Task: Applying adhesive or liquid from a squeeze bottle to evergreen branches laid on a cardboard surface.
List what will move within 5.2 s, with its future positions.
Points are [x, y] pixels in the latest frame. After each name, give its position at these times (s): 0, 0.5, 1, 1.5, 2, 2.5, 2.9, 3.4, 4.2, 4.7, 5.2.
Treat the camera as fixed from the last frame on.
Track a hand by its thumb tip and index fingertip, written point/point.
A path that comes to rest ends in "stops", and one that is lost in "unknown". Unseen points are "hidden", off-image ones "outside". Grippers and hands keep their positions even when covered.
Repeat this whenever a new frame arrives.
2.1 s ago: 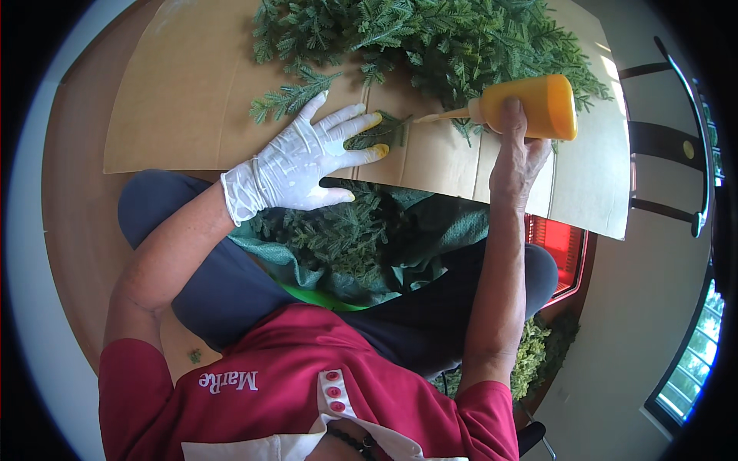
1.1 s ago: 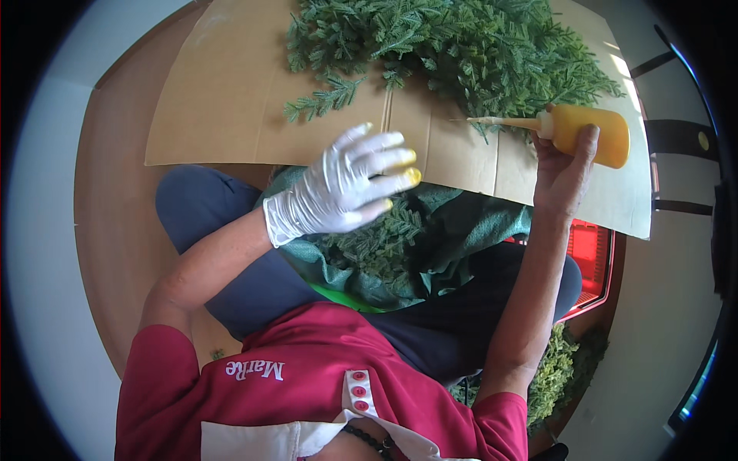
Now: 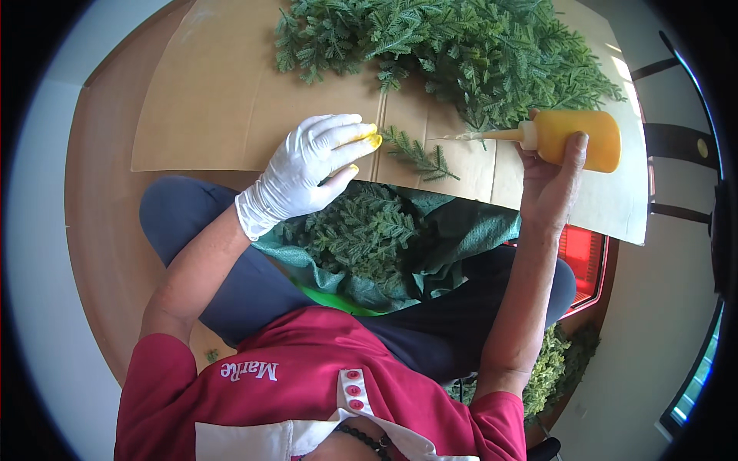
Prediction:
yellow squeeze bottle: [572, 139] [567, 144] [532, 147] [537, 150] [548, 148] [552, 151] [547, 144] [575, 153] [562, 137] [586, 154] [585, 166]
small evergreen sprig: [417, 156] [427, 161] [418, 156] [416, 155] [416, 155] [420, 150] [423, 149] [426, 149] [425, 146] [418, 231] hidden
left hand: [343, 163]/[374, 132] [367, 186]/[397, 158] [367, 201]/[396, 168] [368, 199]/[398, 166] [370, 197]/[397, 167] [371, 197]/[399, 165] [393, 197]/[427, 166] [394, 197]/[427, 165] [396, 194]/[425, 164] [381, 225]/[403, 221] [344, 200]/[354, 190]
right hand: [580, 134]/[559, 117] [573, 141]/[555, 125] [528, 143]/[526, 131] [514, 147]/[520, 138] [529, 142]/[527, 132] [534, 142]/[539, 140] [531, 139]/[536, 136] [557, 139]/[556, 135] [550, 131]/[551, 130] [595, 148]/[571, 131] [600, 158]/[567, 140]

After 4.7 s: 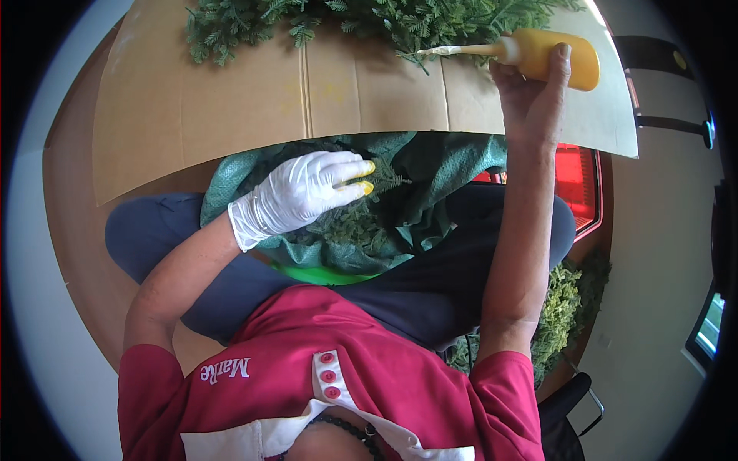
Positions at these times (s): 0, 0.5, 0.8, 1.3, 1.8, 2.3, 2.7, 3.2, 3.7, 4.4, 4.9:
yellow squeeze bottle: [551, 58] [554, 72] [563, 85] [549, 71] [553, 62] [506, 35] [513, 39] [525, 40] [515, 38] [544, 48] [579, 68]
green woven sack of sprigs: [348, 207] [344, 199] [343, 194] [333, 194] [339, 203] [332, 204] [339, 204] [335, 199] stops
pile of evergreen branches: [381, 15] [381, 15] [381, 15] [381, 15] [381, 15] [381, 15] [381, 15] [381, 15] [381, 15] outside outside
left hand: [340, 184]/[361, 174] [308, 171]/[316, 158] [312, 160]/[319, 151] [368, 255]/[371, 245] [320, 283]/[316, 284] [339, 236]/[354, 214] [297, 185]/[286, 180] [290, 188]/[287, 182] [277, 22]/[272, 14] outside outside
right hand: [558, 47]/[527, 38] [569, 59]/[526, 48] [577, 72]/[534, 57] [570, 67]/[525, 53] [570, 45]/[519, 31] [513, 23]/[480, 19] [530, 29]/[484, 21] [544, 38]/[501, 24] [540, 35]/[493, 21] [571, 53]/[526, 31] [603, 80]/[569, 49]

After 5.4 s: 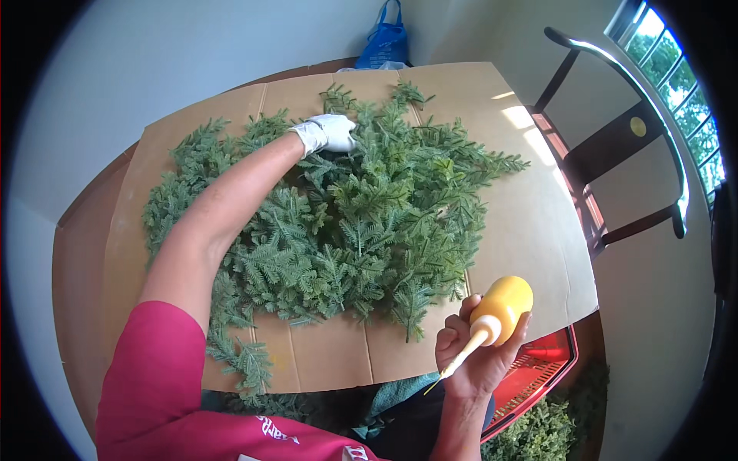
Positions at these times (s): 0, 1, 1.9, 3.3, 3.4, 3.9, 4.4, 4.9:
yellow squeeze bottle: [500, 311] [499, 316] [511, 319] [492, 311] [488, 311] [471, 308] [455, 311] [443, 320]
small evergreen sprig: hidden hidden hidden [236, 359] [231, 357] [192, 359] [297, 384] [303, 366]
pile of evergreen branches: [323, 219] [332, 238] [334, 229] [248, 315] stops
left hand: [360, 146]/[343, 136] [374, 130]/[361, 121] [427, 145]/[442, 134] [252, 384]/[255, 369] [234, 371]/[239, 362] [179, 351]/[183, 337] [245, 378]/[247, 357] [284, 405]/[297, 382]
right hand: [527, 314]/[485, 293] [527, 322]/[492, 304] [532, 319]/[502, 302] [523, 313]/[479, 290] [520, 312]/[472, 289] [502, 305]/[451, 283] [486, 308]/[424, 290] [467, 317]/[418, 299]

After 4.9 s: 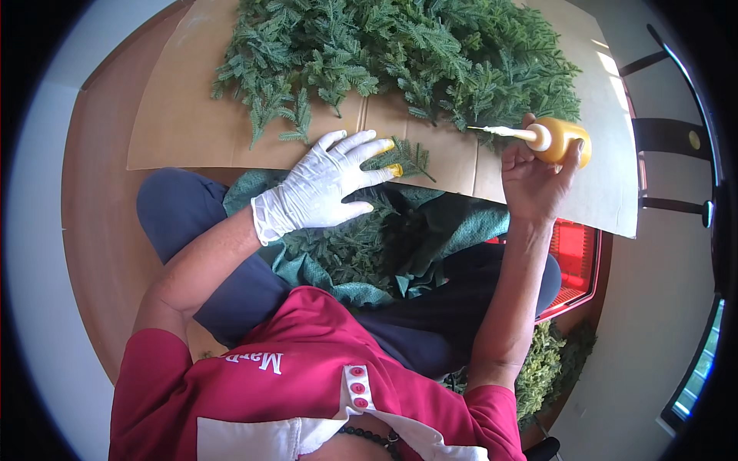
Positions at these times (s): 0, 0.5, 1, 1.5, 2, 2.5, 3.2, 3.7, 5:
yellow squeeze bottle: [557, 142] [531, 142] [509, 134] [514, 133] [509, 120] [510, 117] [515, 116] [506, 125] [531, 148]
small evergreen sprig: [399, 159] [404, 152] [406, 151] stops
right hand: [578, 143]/[538, 118] [533, 136]/[519, 124] [493, 133]/[500, 123] [495, 131]/[498, 123] [486, 118]/[488, 114] [488, 115]/[491, 108] [494, 113]/[492, 108] [488, 122]/[490, 118] [510, 141]/[519, 136]

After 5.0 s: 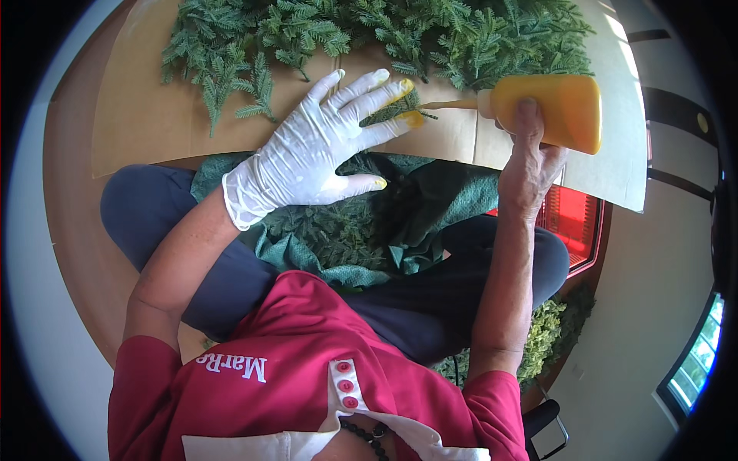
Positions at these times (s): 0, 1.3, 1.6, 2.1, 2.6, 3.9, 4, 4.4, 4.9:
yellow squeeze bottle: [543, 112] [550, 126] [562, 129] [566, 128] [579, 124] [567, 109] [560, 103] [500, 72] [483, 57]
right hand: [520, 103]/[528, 96] [533, 116]/[535, 105] [541, 119]/[543, 106] [540, 115]/[546, 105] [578, 117]/[566, 101] [569, 103]/[549, 85] [563, 98]/[543, 79] [483, 70]/[486, 57] [453, 54]/[456, 47]

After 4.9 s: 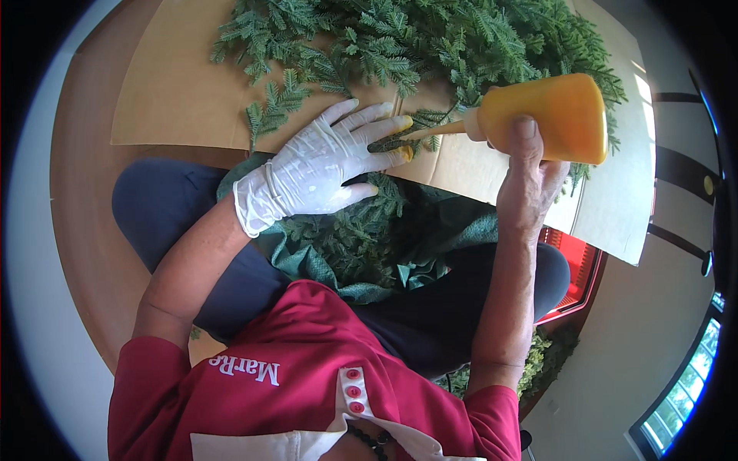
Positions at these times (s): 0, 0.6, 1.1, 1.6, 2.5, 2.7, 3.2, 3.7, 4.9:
yellow squeeze bottle: [540, 119] [557, 111] [558, 114] [554, 110] [570, 109] [555, 98] [560, 107] [567, 126] [576, 139]
small evergreen sprig: [413, 130] [423, 128] [411, 132] [411, 132] [412, 132] [411, 131] [413, 132] [423, 134] [423, 148]
left hand: [361, 184]/[398, 154] [367, 186]/[407, 149] [375, 199]/[407, 152] [376, 198]/[407, 154] [371, 195]/[411, 150] [372, 194]/[410, 151] [374, 192]/[413, 149] [391, 195]/[432, 150] [397, 195]/[420, 161]
right hand: [518, 114]/[515, 101] [533, 105]/[536, 100] [540, 111]/[540, 99] [536, 105]/[533, 95] [546, 97]/[546, 93] [537, 92]/[541, 88] [538, 103]/[542, 99] [549, 121]/[550, 115] [552, 135]/[554, 122]

